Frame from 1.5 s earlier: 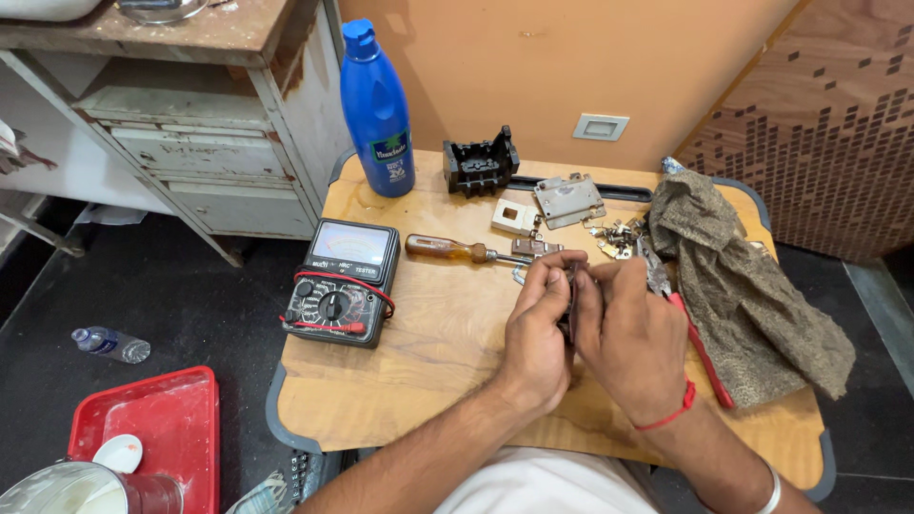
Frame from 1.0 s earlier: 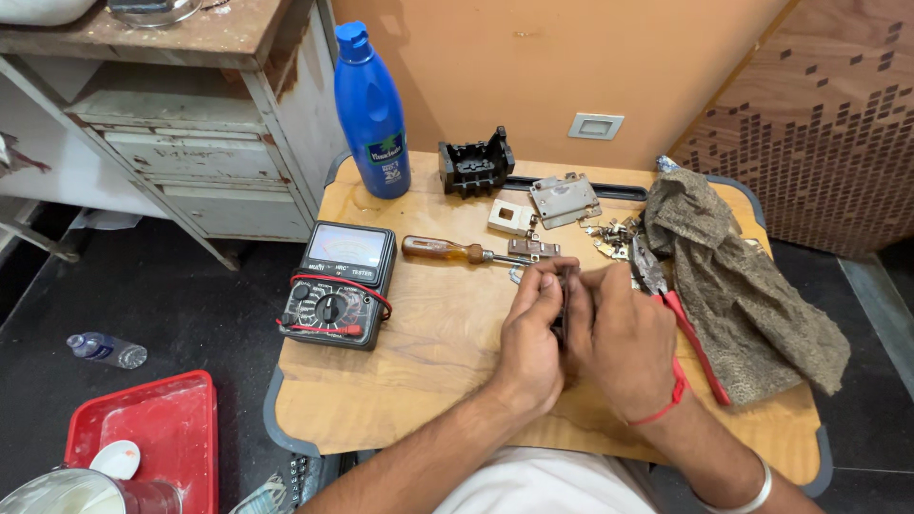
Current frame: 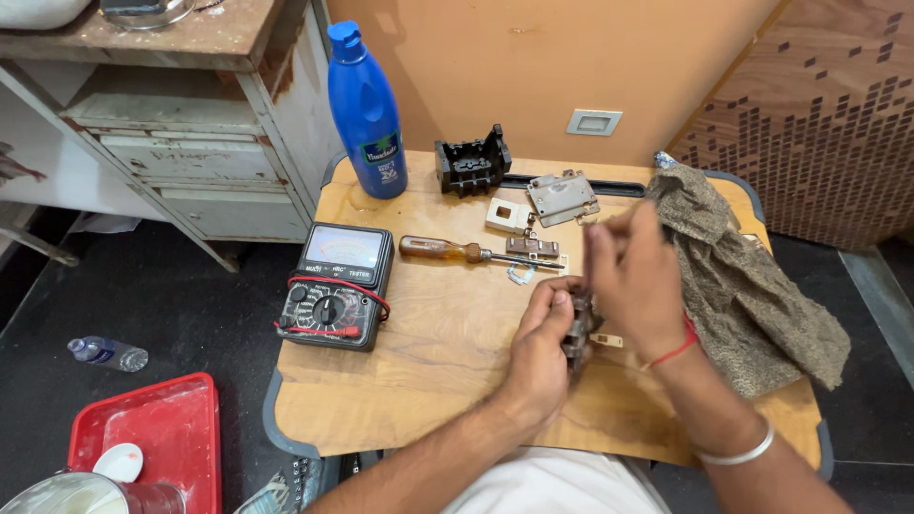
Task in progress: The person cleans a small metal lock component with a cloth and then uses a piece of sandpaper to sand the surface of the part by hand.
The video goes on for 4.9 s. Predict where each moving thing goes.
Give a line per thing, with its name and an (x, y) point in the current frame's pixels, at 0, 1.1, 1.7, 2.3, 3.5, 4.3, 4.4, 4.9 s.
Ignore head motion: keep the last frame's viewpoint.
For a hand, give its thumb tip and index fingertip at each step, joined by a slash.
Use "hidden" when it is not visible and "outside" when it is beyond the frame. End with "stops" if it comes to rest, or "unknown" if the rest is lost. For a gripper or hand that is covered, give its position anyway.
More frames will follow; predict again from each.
small grey metal lock component: (578, 328) (545, 290) (552, 289) (549, 291) (533, 295) (536, 298) (536, 297) (520, 287)
piece of reddish sandpaper: (587, 257) (592, 331) (574, 330) (588, 319) (585, 309) (584, 301) (582, 295) (605, 266)
left hand: (563, 289)/(587, 284) (507, 255)/(543, 247) (513, 272)/(543, 246) (568, 309)/(563, 282) (555, 295)/(547, 293) (560, 297)/(549, 296) (560, 298)/(549, 296) (536, 286)/(533, 279)
right hand: (593, 228)/(613, 229) (601, 316)/(598, 282) (587, 317)/(564, 316) (596, 307)/(587, 292) (588, 294)/(590, 273) (592, 284)/(590, 265) (592, 281)/(589, 262) (609, 247)/(592, 241)

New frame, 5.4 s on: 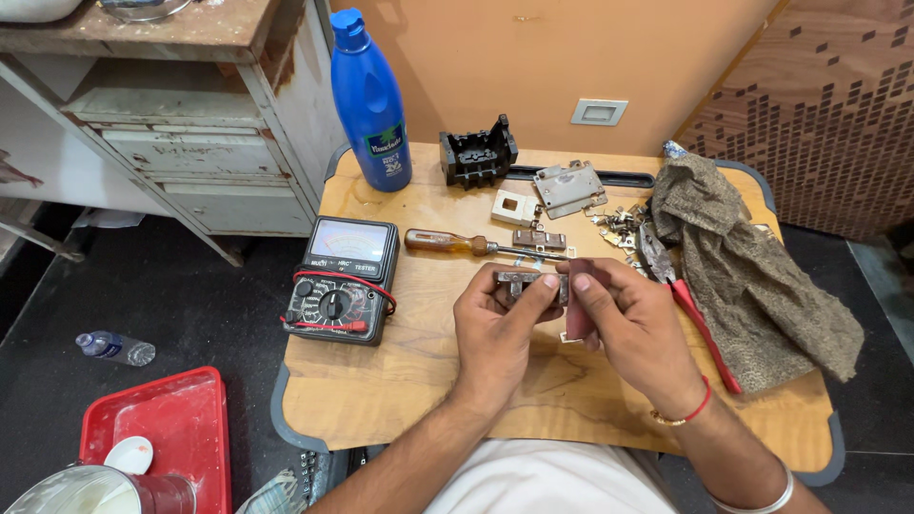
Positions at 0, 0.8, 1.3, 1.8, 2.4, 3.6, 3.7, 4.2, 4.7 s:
small grey metal lock component: (526, 284) (535, 294) (532, 292) (526, 286) (534, 298) (536, 297) (541, 296) (549, 304) (566, 317)
piece of reddish sandpaper: (578, 300) (585, 287) (582, 286) (585, 286) (579, 285) (585, 279) (585, 275) (590, 270) (624, 306)
left hand: (545, 281)/(540, 273) (559, 295)/(547, 291) (554, 289)/(544, 291) (541, 288)/(534, 288) (559, 302)/(547, 300) (562, 291)/(548, 297) (563, 303)/(551, 301) (570, 312)/(557, 306) (581, 334)/(564, 302)
right hand: (583, 280)/(563, 272) (589, 269)/(576, 292) (581, 281)/(577, 288) (591, 266)/(565, 282) (582, 269)/(573, 283) (586, 274)/(578, 283) (592, 261)/(582, 278) (595, 263)/(587, 278) (633, 272)/(596, 260)

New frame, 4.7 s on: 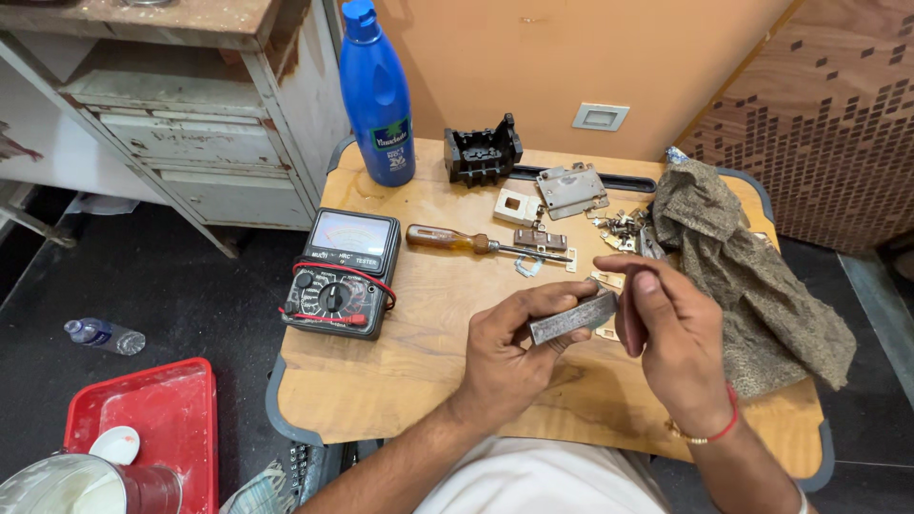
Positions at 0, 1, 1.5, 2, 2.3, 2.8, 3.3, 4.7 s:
small grey metal lock component: (573, 318) (569, 322) (571, 327) (571, 331) (563, 314) (575, 321) (596, 305) (563, 314)
piece of reddish sandpaper: (630, 310) (606, 302) (609, 310) (604, 315) (599, 342) (609, 348) (583, 345) (577, 325)
left hand: (588, 336)/(572, 304) (589, 329)/(577, 305) (587, 327)/(586, 303) (594, 345)/(589, 311) (587, 327)/(580, 294) (588, 333)/(591, 301) (570, 330)/(587, 301) (572, 302)/(547, 307)
right hand: (641, 277)/(603, 264) (613, 281)/(598, 285) (611, 282)/(593, 286) (609, 277)/(593, 290) (598, 307)/(580, 287) (608, 306)/(597, 296) (601, 312)/(641, 259) (573, 285)/(544, 271)

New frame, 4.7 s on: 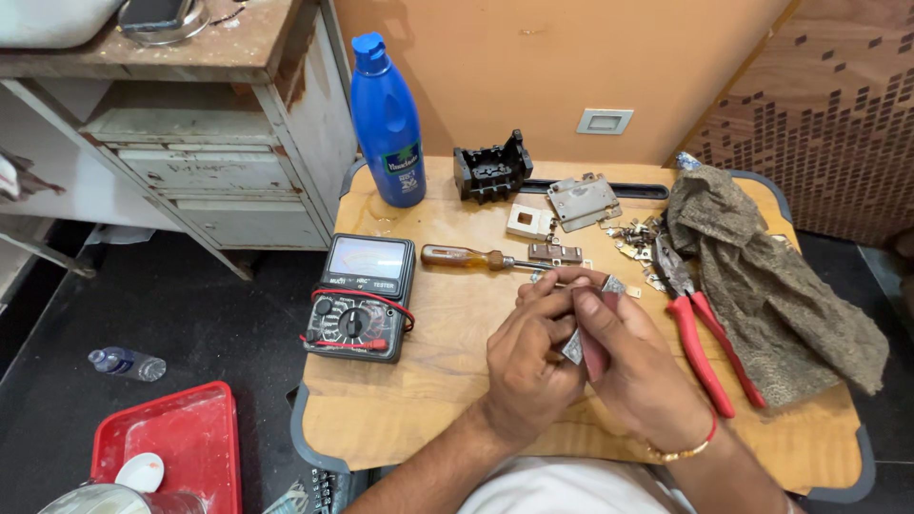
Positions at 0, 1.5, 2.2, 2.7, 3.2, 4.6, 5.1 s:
small grey metal lock component: (583, 331) (601, 344) (598, 362) (591, 354) (603, 372) (603, 365) (607, 365)
piece of reddish sandpaper: (597, 340) (616, 339) (609, 349) (599, 340) hidden hidden hidden
left hand: (592, 319)/(566, 326) (585, 308)/(595, 330) (586, 303)/(617, 325) (585, 303)/(608, 299) (608, 316)/(625, 329) (597, 308)/(602, 328) (587, 311)/(600, 306)
right hand: (590, 300)/(559, 286) (629, 267)/(663, 214) (614, 302)/(601, 297) (613, 317)/(596, 287) (609, 301)/(595, 291) (623, 252)/(631, 190) (588, 299)/(581, 230)

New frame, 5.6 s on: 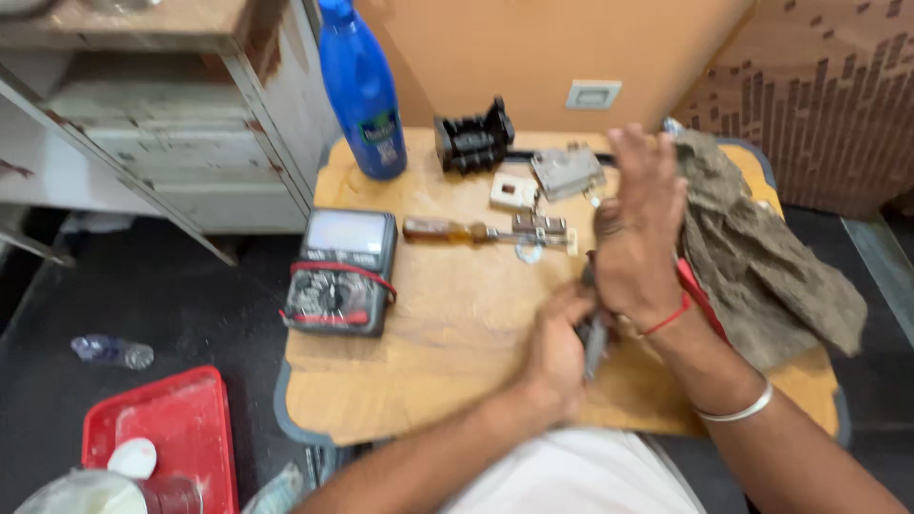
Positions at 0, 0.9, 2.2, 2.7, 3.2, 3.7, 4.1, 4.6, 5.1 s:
small grey metal lock component: (591, 331) hidden hidden (591, 349) (601, 331) (594, 296) (599, 304) (591, 290) (598, 296)
piece of reddish sandpaper: hidden hidden hidden hidden (593, 227) (589, 247) (655, 243) (622, 277) (622, 299)
left hand: (595, 289)/(608, 293) (577, 289)/(589, 287) (567, 270)/(590, 270) (569, 272)/(597, 272) (591, 291)/(604, 300) (582, 271)/(596, 272) (628, 348)/(605, 255) (620, 322)/(612, 280) (608, 321)/(623, 289)
right hand: (606, 213)/(611, 151) (601, 236)/(596, 172) (588, 247)/(586, 172) (592, 230)/(603, 150) (610, 203)/(588, 240) (633, 252)/(614, 236) (688, 238)/(694, 211) (652, 307)/(650, 303) (625, 337)/(632, 282)

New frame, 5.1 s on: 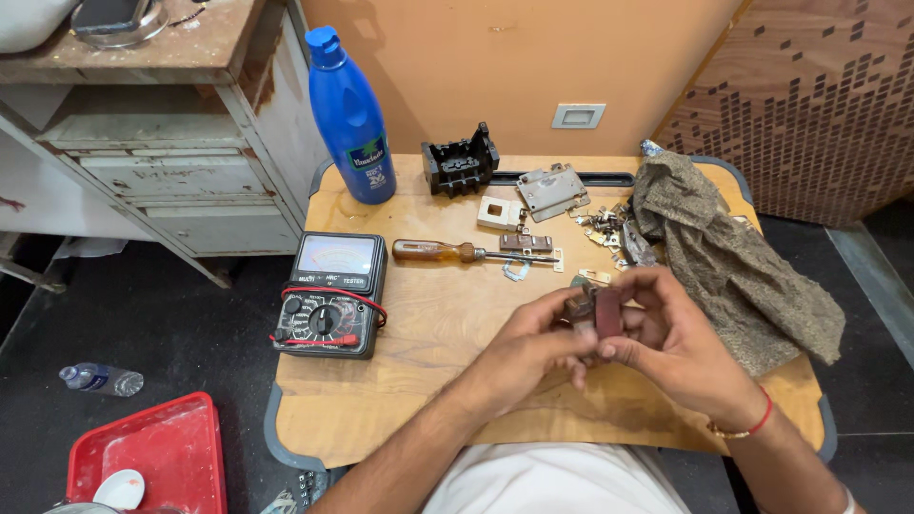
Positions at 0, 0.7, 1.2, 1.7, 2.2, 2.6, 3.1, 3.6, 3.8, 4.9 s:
small grey metal lock component: (584, 311) (565, 323) (589, 299) (573, 288) (554, 307) (559, 322) (565, 318) (576, 316) (577, 315) (567, 316)
piece of reddish sandpaper: (608, 314) (586, 328) (593, 332) (621, 313) (630, 331) (577, 324) (573, 310) (582, 287) (585, 284) (573, 289)
left hand: (594, 336)/(609, 305) (531, 283)/(576, 293) (562, 286)/(608, 276) (558, 298)/(589, 270) (592, 315)/(555, 284) (587, 318)/(575, 282) (583, 315)/(579, 259) (585, 320)/(572, 245) (587, 314)/(570, 243) (580, 317)/(557, 242)
right hand: (612, 351)/(617, 297) (601, 313)/(606, 303) (593, 335)/(612, 322) (642, 292)/(657, 283) (647, 301)/(638, 297) (592, 300)/(600, 296) (587, 287)/(599, 286) (598, 289)/(609, 295) (597, 289)/(612, 292) (582, 285)/(600, 294)

